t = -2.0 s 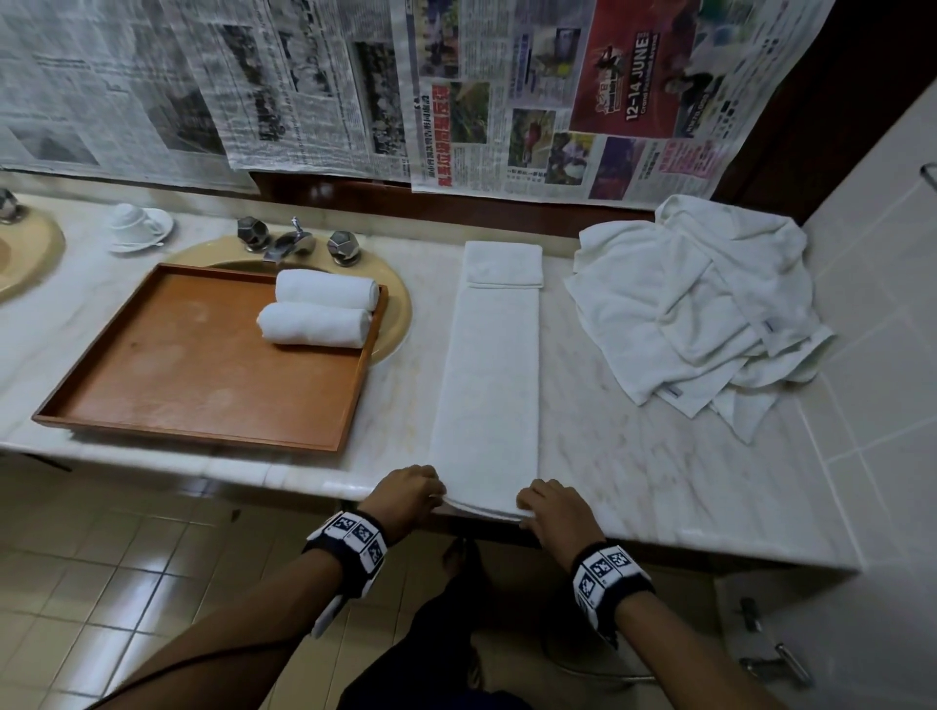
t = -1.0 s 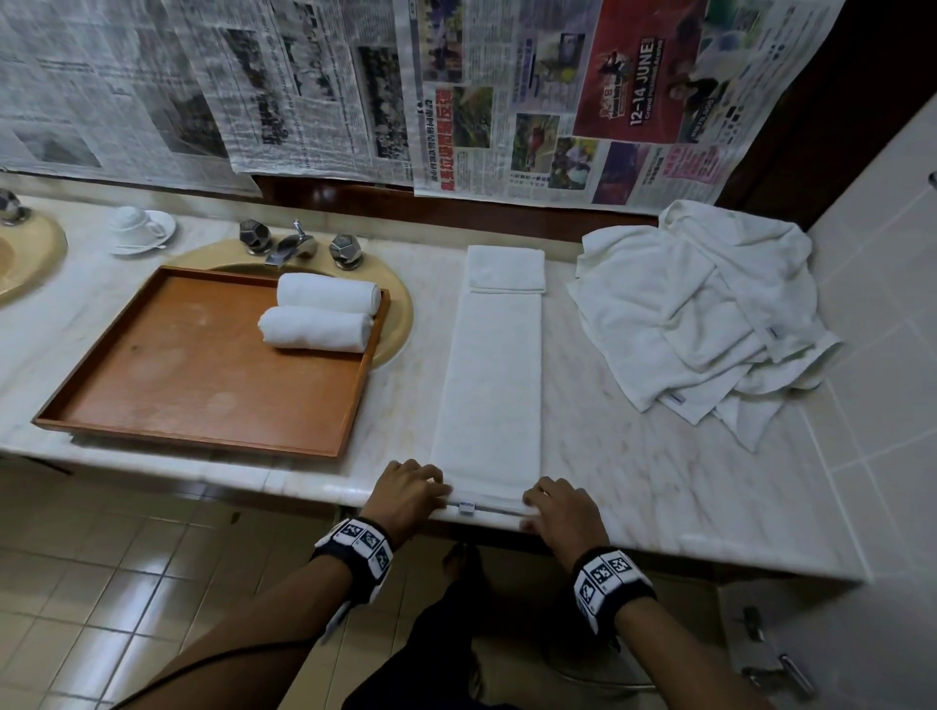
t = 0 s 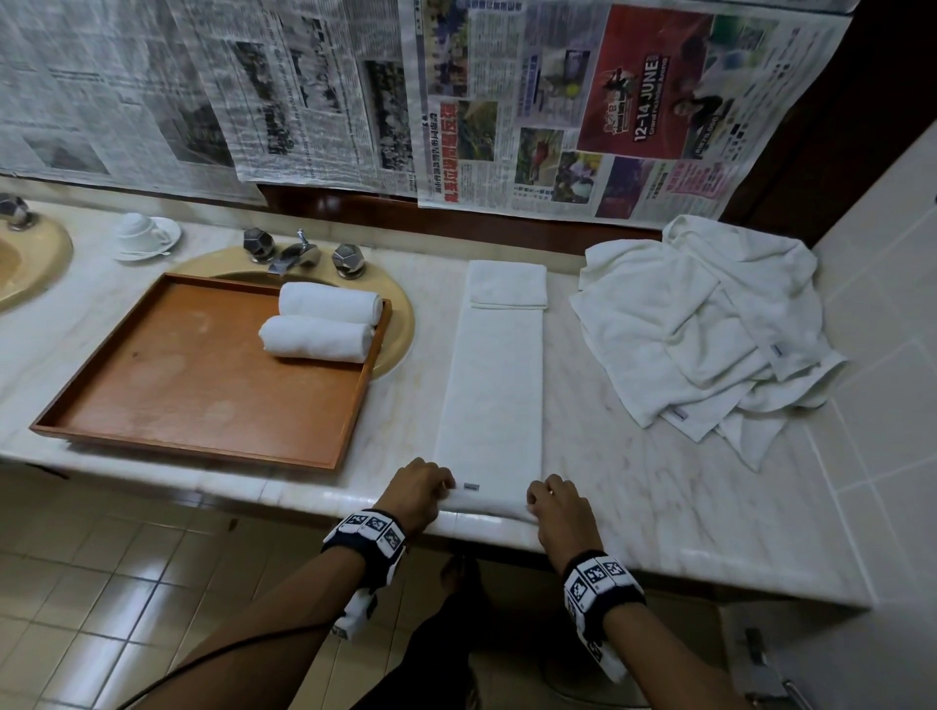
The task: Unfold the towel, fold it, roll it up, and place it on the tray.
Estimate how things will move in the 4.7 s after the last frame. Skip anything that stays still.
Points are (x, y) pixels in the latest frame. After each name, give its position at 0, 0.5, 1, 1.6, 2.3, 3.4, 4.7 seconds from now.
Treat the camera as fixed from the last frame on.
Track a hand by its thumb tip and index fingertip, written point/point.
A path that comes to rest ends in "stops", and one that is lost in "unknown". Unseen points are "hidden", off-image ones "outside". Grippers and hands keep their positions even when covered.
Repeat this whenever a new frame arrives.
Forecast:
left hand: (432, 491)/(450, 486) (446, 515)/(451, 509) (451, 502)/(452, 503) (453, 527)/(453, 508) (448, 488)/(449, 480) (448, 499)/(450, 497) (442, 457)/(457, 442)
right hand: (548, 542)/(537, 521) (525, 546)/(526, 524) (539, 525)/(532, 516) (537, 528)/(534, 526) (529, 498)/(528, 496) (534, 505)/(529, 500) (540, 468)/(539, 461)

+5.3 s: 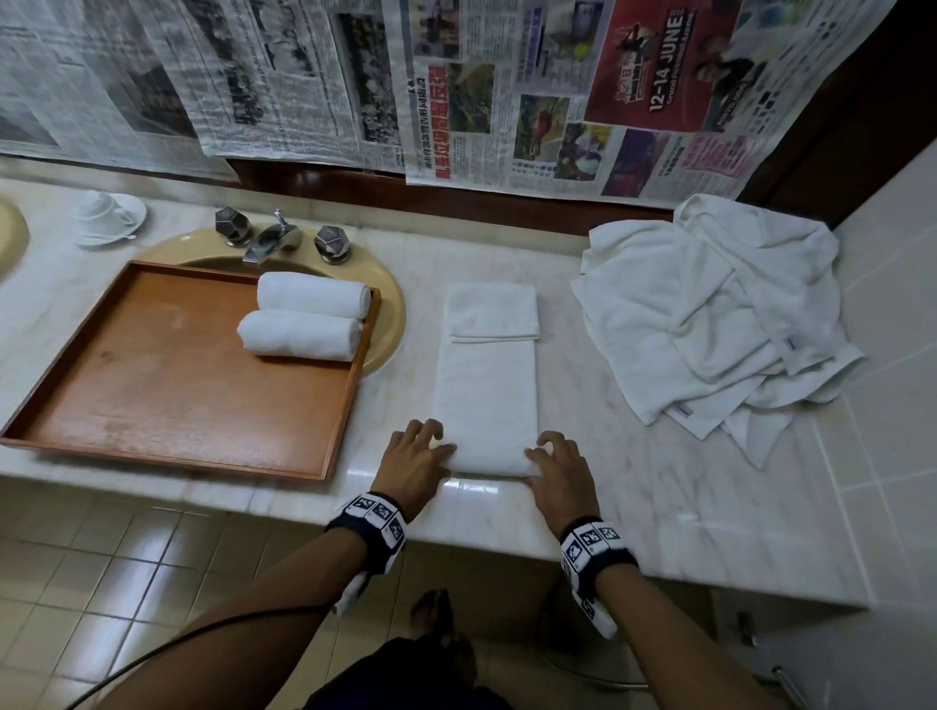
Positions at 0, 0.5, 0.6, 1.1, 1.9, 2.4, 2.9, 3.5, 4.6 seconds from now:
left hand: (443, 487)/(448, 461) (433, 440)/(454, 417) (434, 434)/(454, 412) (439, 469)/(446, 439) (443, 410)/(450, 400) (444, 435)/(446, 408) (442, 416)/(446, 396) (450, 386)/(452, 387) (475, 436)/(488, 409)
right hand: (529, 492)/(527, 463) (527, 449)/(533, 441) (531, 441)/(531, 439) (518, 476)/(519, 440) (520, 427)/(525, 424) (514, 460)/(519, 423) (521, 437)/(530, 414) (513, 426)/(529, 402) (526, 360)/(523, 358)

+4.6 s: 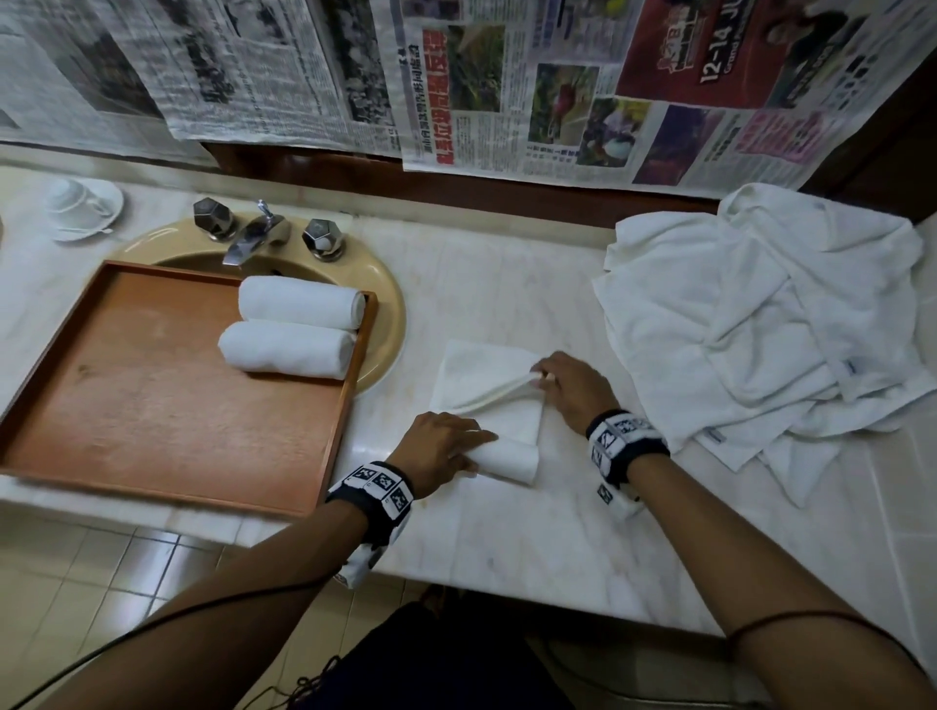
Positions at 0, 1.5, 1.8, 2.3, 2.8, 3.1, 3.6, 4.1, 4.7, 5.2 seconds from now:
white hand towel: (490, 417) (492, 377) (492, 369) (491, 388) (492, 382) (492, 382) (488, 396) (488, 391) (490, 406) (502, 392)
left hand: (477, 468)/(493, 437) (488, 446)/(482, 418) (478, 431)/(483, 397) (479, 433)/(482, 408) (480, 423)/(481, 399) (476, 422)/(472, 393) (465, 441)/(461, 399) (461, 433)/(455, 403) (452, 427)/(451, 393) (469, 393)/(464, 375)
right hand: (537, 381)/(534, 377) (516, 439)/(513, 417) (512, 454)/(516, 411) (517, 462)/(514, 425) (516, 455)/(526, 403) (526, 448)/(528, 406) (530, 429)/(532, 407) (531, 418)/(530, 399) (534, 437)/(532, 410) (543, 388)/(551, 394)

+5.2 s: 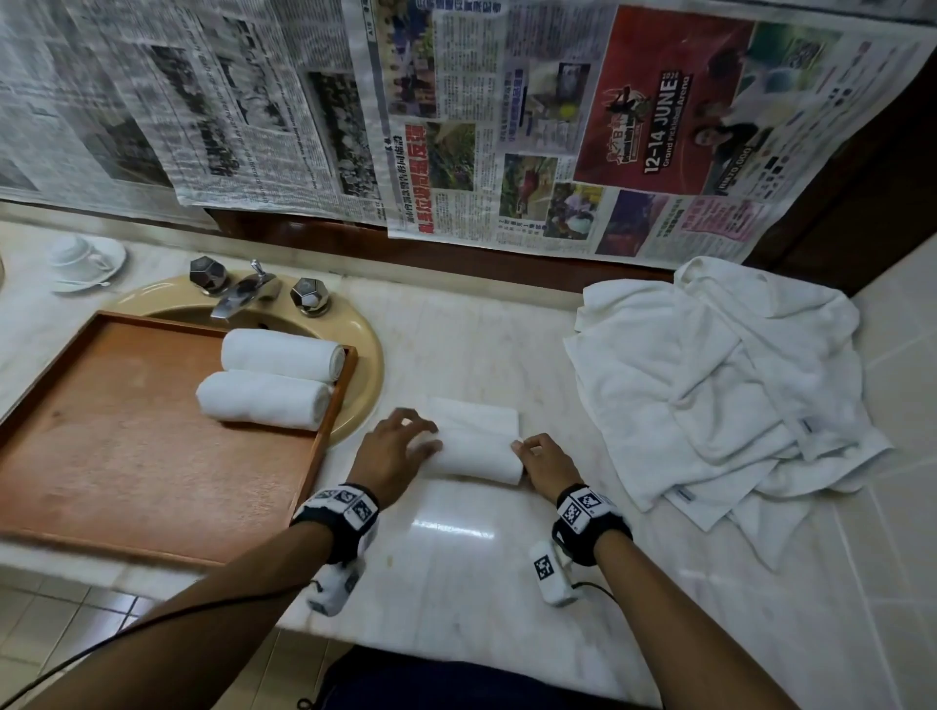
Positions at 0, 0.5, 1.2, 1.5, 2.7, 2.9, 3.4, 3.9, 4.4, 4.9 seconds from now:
white hand towel: (473, 445) (472, 430) (486, 428) (487, 431) (466, 457) (467, 462) (401, 464) hidden hidden hidden
left hand: (440, 445)/(435, 428) (443, 433)/(446, 404) (473, 464)/(480, 403) (471, 465)/(475, 405) (442, 488)/(460, 431) (441, 490)/(470, 432) (379, 499)/(405, 428) unknown
right hand: (514, 442)/(523, 448) (499, 479)/(498, 433) (500, 447)/(501, 414) (497, 462)/(501, 425) (477, 486)/(485, 442) (476, 491)/(489, 445) (502, 525)/(509, 502) unknown

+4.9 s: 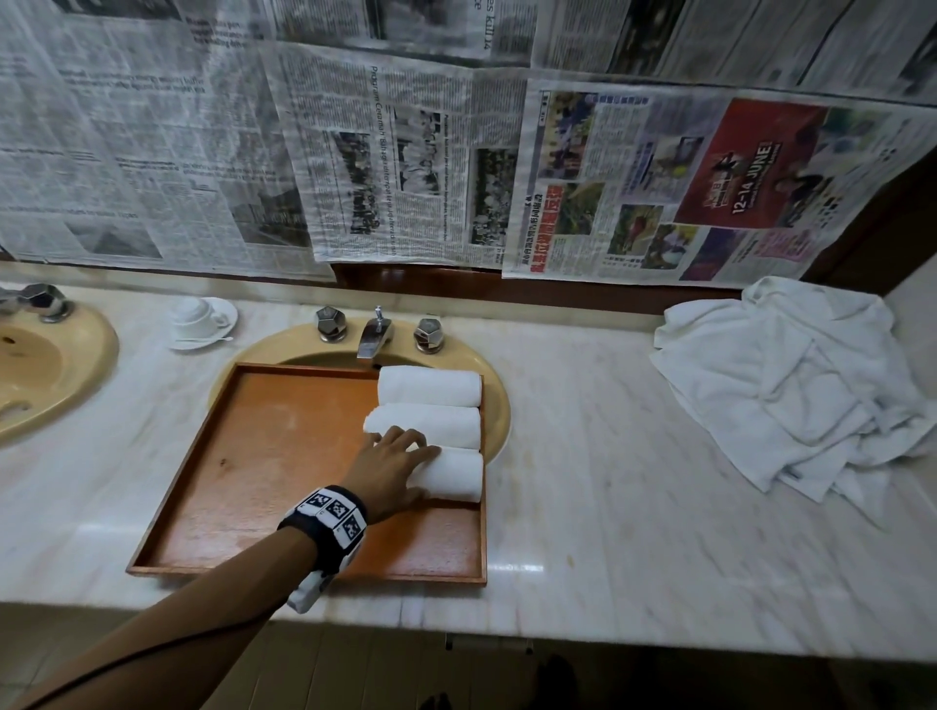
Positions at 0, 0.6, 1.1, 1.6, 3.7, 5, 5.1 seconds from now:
white hand towel: (820, 360) (820, 360) (820, 360) (820, 360) hidden outside outside

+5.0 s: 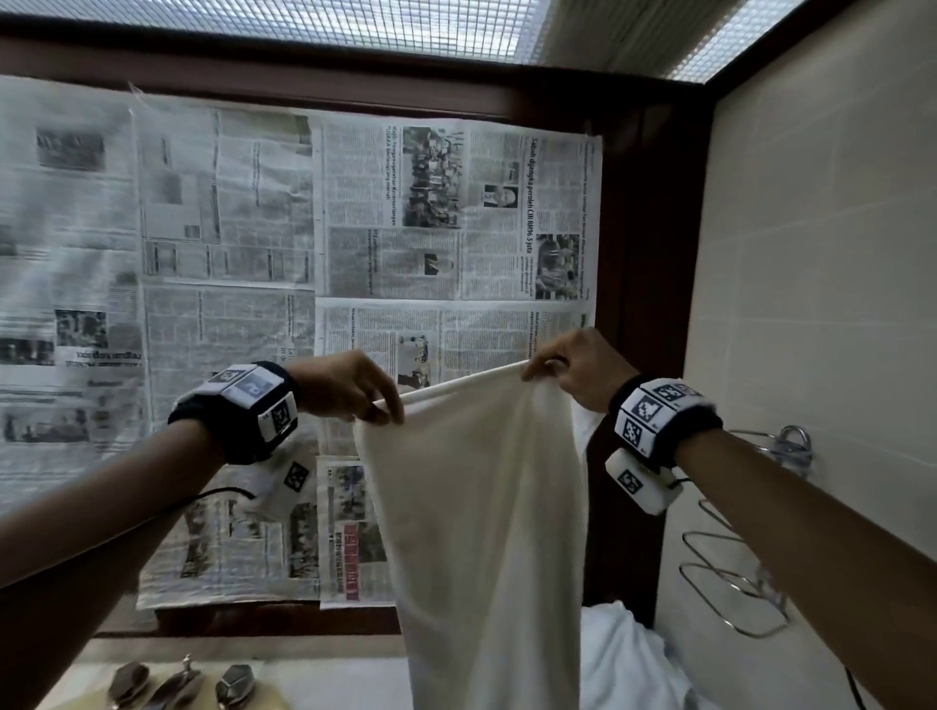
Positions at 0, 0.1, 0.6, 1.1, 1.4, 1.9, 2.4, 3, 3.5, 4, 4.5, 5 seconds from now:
white hand towel: (486, 534) (497, 540) (469, 554) (481, 571) (490, 572) (472, 558) (477, 551) (521, 566) outside outside outside outside
left hand: (389, 419)/(402, 419) (390, 417)/(402, 420) (409, 366)/(421, 376) (515, 414)/(489, 412) (511, 417)/(481, 421) (450, 393)/(440, 387) (444, 360)/(433, 362) (447, 304)/(452, 324) (421, 461)/(428, 471) (396, 701)/outside (390, 631)/(388, 635) (390, 655)/(395, 653)
right hand: (549, 368)/(526, 374) (557, 378)/(533, 386) (548, 381)/(542, 388) (503, 391)/(487, 389) (499, 396)/(500, 405) (537, 406)/(547, 402) (542, 370)/(543, 360) (598, 307)/(591, 326) (560, 458)/(560, 474) (493, 687)/(500, 693) (456, 625)/(460, 627) (454, 642)/(455, 644)

